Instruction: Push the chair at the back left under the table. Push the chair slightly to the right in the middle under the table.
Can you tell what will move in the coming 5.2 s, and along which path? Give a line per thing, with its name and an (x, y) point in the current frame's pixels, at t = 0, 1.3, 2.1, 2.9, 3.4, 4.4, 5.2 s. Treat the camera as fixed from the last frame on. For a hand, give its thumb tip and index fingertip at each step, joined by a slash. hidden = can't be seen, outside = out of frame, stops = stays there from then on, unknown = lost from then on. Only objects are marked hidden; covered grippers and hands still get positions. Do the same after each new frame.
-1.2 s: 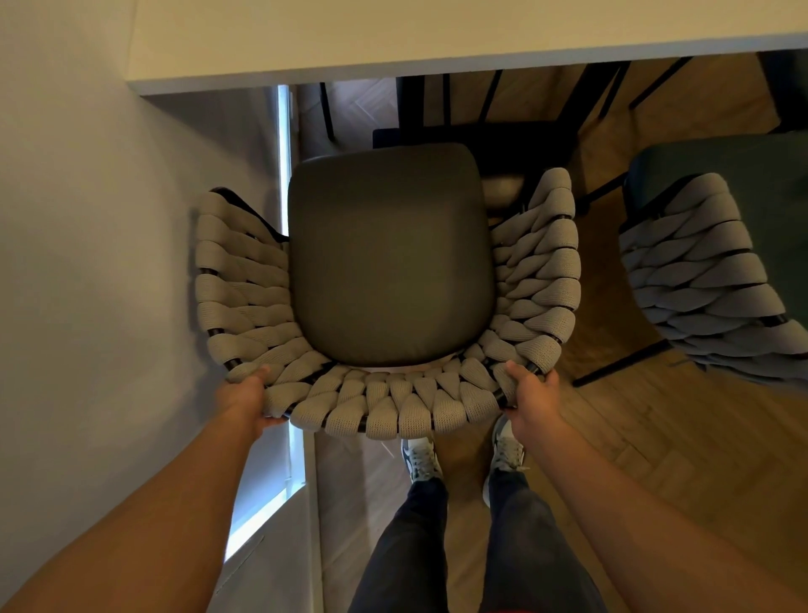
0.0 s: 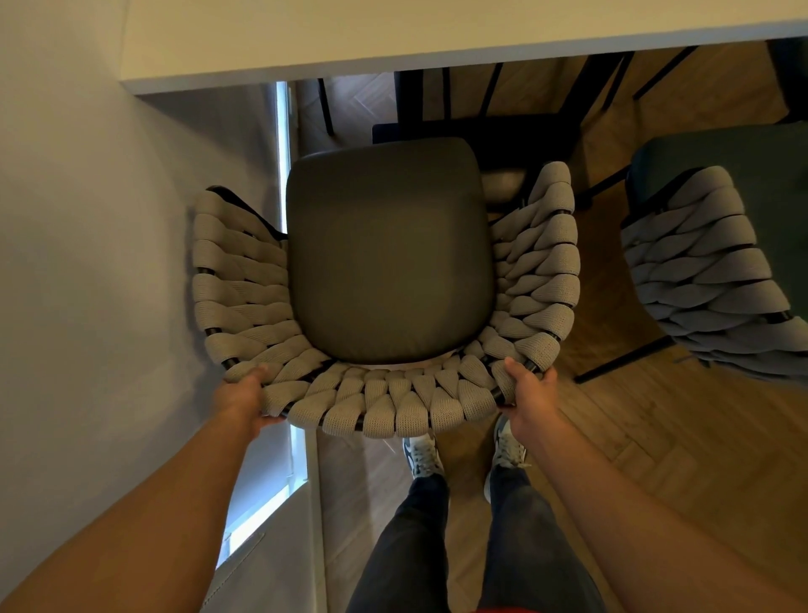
woven-back chair with green seat: (741, 246) (741, 246) (741, 246) (710, 268) (705, 272) (647, 273) (639, 277)
left hand: (269, 368)/(251, 376) (392, 379)/(393, 374) (807, 401)/(788, 408) outside/(792, 362) outside/(770, 376) (706, 367)/(671, 371) (690, 367)/(660, 371)
right hand: (501, 361)/(524, 355) (603, 392)/(595, 393) outside outside outside outside outside

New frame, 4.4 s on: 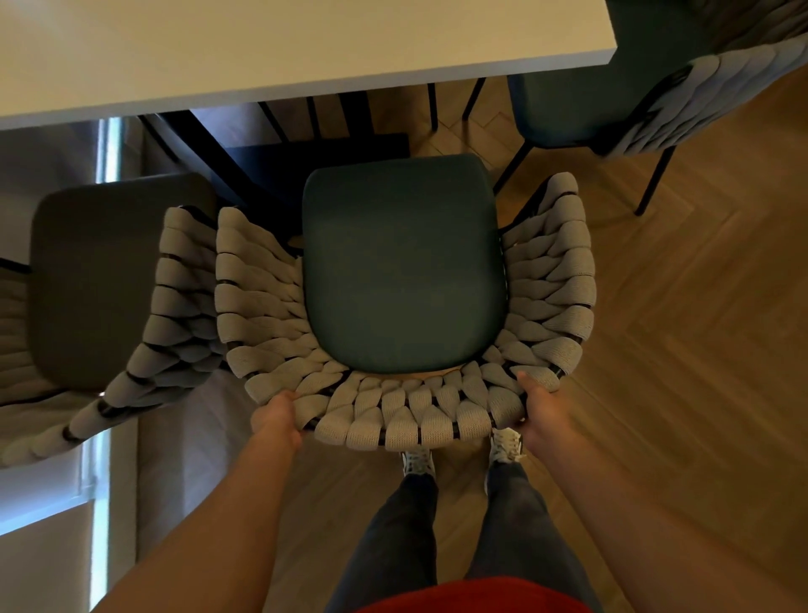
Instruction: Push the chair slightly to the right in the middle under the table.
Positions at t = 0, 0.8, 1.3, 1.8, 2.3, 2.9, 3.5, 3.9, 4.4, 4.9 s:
left hand: (298, 395)/(291, 397) (283, 395)/(276, 398) (265, 384)/(256, 387) (266, 380)/(257, 386) (280, 378)/(271, 382) (272, 378)/(261, 382) (273, 379)/(263, 383) stops
right hand: (516, 372)/(516, 368) (499, 378)/(503, 380) (502, 376)/(501, 377) (502, 373)/(503, 372) (516, 366)/(517, 367) (510, 370)/(511, 372) (509, 371)/(508, 372) (510, 372)/(508, 373) (514, 369)/(515, 372) (513, 368)/(519, 371)

